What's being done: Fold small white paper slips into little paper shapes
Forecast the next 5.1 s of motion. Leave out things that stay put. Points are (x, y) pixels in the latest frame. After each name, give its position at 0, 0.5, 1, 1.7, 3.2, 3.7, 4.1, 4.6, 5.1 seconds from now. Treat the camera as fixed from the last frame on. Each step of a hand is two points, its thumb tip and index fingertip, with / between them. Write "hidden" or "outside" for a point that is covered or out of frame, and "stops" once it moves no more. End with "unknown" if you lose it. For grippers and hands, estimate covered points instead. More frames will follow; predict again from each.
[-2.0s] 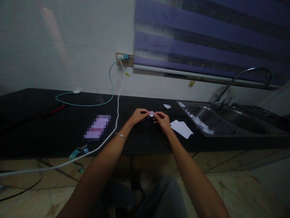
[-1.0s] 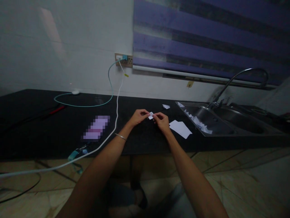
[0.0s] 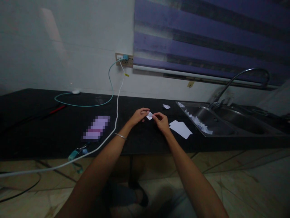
left hand: (150, 113)/(151, 112) (150, 115)/(150, 117) (154, 118)/(153, 120) (153, 117)/(153, 121) (150, 111)/(151, 119) (152, 117)/(152, 117) (151, 116)/(151, 114) (152, 115)/(151, 117) (152, 116)/(152, 119)

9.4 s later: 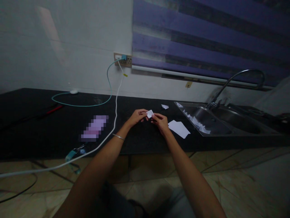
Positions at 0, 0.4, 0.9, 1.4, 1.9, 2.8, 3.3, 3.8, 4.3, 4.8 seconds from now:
left hand: (149, 114)/(150, 113) (149, 114)/(149, 113) (148, 115)/(150, 112) (149, 115)/(150, 114) (151, 114)/(150, 121) (151, 115)/(149, 122) (152, 116)/(148, 123) (151, 115)/(149, 122) (150, 114)/(147, 124) (151, 113)/(151, 124)
right hand: (152, 115)/(152, 114) (152, 115)/(152, 113) (152, 115)/(152, 113) (153, 115)/(152, 113) (153, 116)/(150, 115) (152, 115)/(151, 117) (151, 116)/(152, 119) (151, 115)/(152, 119) (148, 118)/(150, 123) (150, 117)/(149, 121)

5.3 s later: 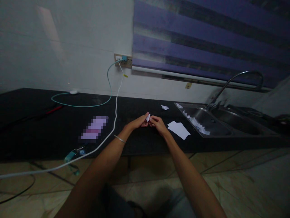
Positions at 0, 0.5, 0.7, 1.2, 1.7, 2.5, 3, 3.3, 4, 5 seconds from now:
left hand: (149, 112)/(149, 126) (150, 112)/(149, 123) (150, 113)/(149, 124) (152, 113)/(151, 123) (147, 110)/(149, 127) (153, 115)/(148, 125) (149, 111)/(147, 126) (153, 116)/(150, 122) (151, 115)/(150, 121) (149, 109)/(150, 114)
right hand: (149, 118)/(149, 122) (150, 120)/(150, 123) (148, 121)/(149, 123) (153, 118)/(153, 121) (150, 120)/(149, 121) (153, 116)/(151, 119) (148, 120)/(147, 120) (151, 117)/(151, 119) (153, 116)/(152, 117) (150, 119)/(150, 122)

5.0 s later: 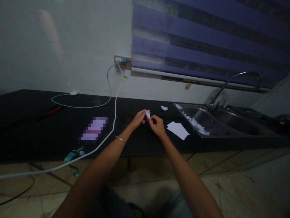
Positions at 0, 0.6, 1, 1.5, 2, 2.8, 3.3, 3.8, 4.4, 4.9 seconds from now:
small folded white paper: (148, 114) (148, 115) (149, 118) (150, 118) (149, 119) (149, 122) (152, 120) (152, 119) (151, 116) (150, 116)
left hand: (148, 110)/(150, 114) (148, 111)/(149, 119) (150, 114)/(151, 121) (150, 116)/(150, 122) unknown
right hand: (149, 120)/(149, 122) (150, 117)/(150, 123) (148, 119)/(149, 121) (150, 119)/(150, 121) (149, 120)/(149, 122) (151, 116)/(151, 119) (154, 115)/(155, 119) (155, 114)/(155, 117) (153, 117)/(152, 117) (152, 118)/(151, 118)

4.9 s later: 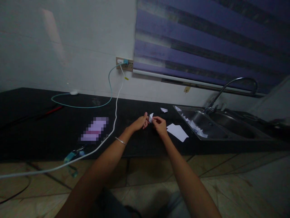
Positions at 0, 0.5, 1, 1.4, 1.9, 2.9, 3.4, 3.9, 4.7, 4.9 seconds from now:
small folded white paper: (151, 117) (148, 120) (155, 113) (164, 112) stops
flat white paper slip: (178, 131) (178, 131) (178, 131) (178, 131) (178, 131) (176, 129) (153, 117) (146, 117) (149, 118) (149, 117)
right hand: (152, 119)/(151, 120) (149, 122)/(147, 122) (157, 115)/(155, 115) (165, 113)/(166, 114) (166, 111)/(167, 110) (179, 134)/(181, 124) (152, 124)/(154, 111) (148, 124)/(146, 112) (158, 116)/(159, 123) (157, 114)/(157, 121)

